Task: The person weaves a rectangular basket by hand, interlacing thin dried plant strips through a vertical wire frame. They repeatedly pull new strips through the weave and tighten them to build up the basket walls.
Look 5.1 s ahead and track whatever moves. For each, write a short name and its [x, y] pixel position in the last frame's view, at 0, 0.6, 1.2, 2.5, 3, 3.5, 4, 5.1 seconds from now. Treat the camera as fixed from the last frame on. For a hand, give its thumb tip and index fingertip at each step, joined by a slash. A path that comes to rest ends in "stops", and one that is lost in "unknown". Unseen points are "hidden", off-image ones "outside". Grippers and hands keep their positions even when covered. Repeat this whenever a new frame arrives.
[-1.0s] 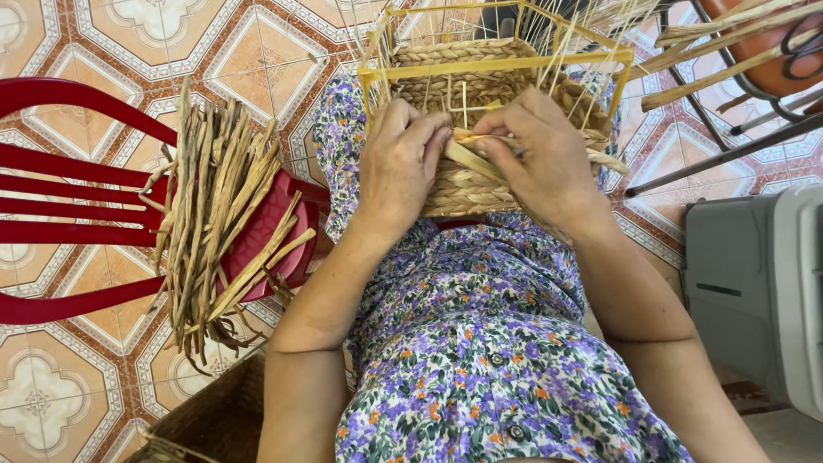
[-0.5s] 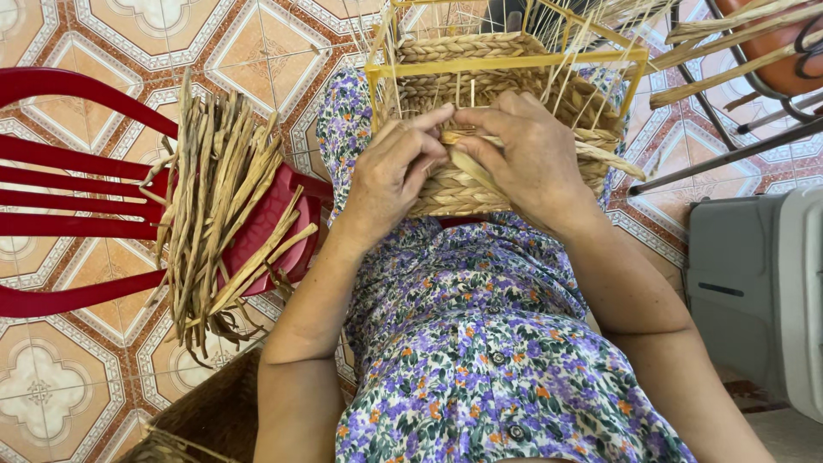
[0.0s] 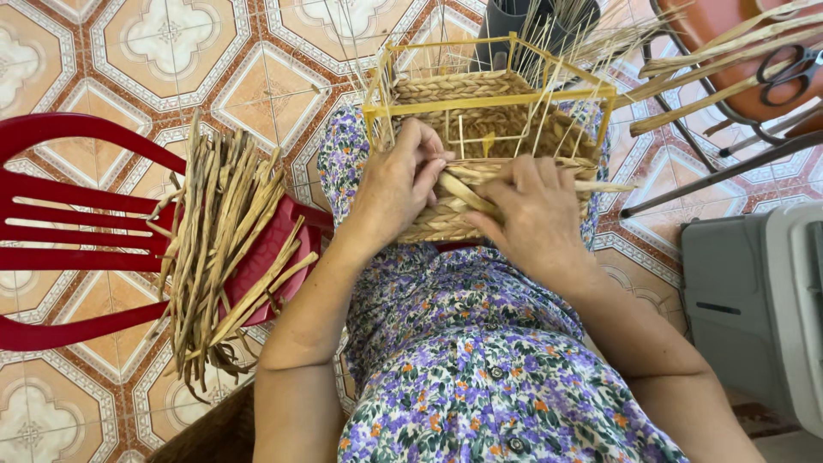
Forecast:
pale dried plant strip: [473, 199] [480, 187] [507, 218] [563, 96] [553, 85] [611, 77] [557, 57] [373, 191]
brown dried plant strip: [597, 186] [602, 119] hidden [623, 204] hidden hidden hidden hidden
left hand: [444, 156]/[433, 149] [457, 162]/[452, 156] [475, 165]/[482, 151] [482, 195]/[473, 181] [478, 189]/[468, 166] [477, 170]/[469, 166] [474, 166]/[469, 155] [482, 167]/[474, 158]
right hand: [472, 217]/[488, 199] [484, 175]/[478, 147] [519, 174]/[536, 139] [489, 150]/[481, 135] [492, 182]/[474, 157] [497, 166]/[506, 153] [490, 156]/[502, 145] [512, 147]/[515, 140]

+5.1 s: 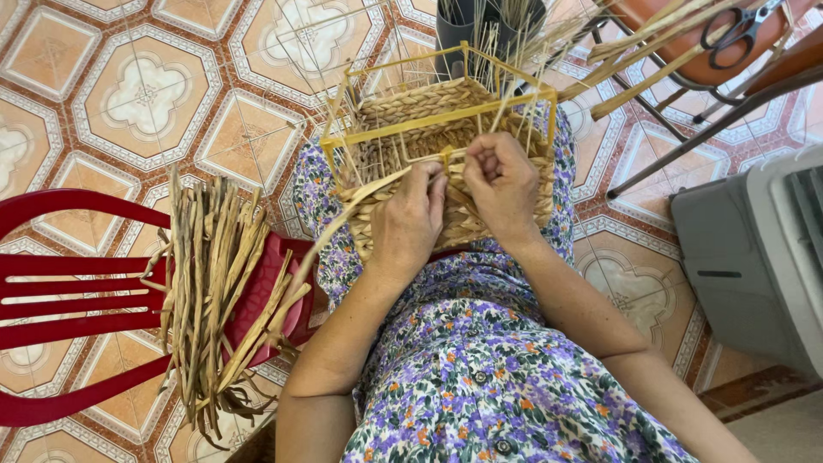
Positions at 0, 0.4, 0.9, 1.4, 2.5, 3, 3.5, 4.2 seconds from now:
pale dried plant strip: [345, 216] [329, 234] [333, 240] [353, 208] [623, 184] [541, 100] [562, 99] [553, 137]
brown dried plant strip: hidden hidden [470, 207] [494, 223] [506, 240] [473, 215] [512, 243] hidden
right hand: [471, 155]/[471, 148] [466, 165]/[475, 154] [473, 165]/[482, 159] [489, 175]/[488, 170] [551, 187]/[538, 188] [461, 187]/[455, 164] [448, 194]/[455, 168] [451, 188]/[452, 166]

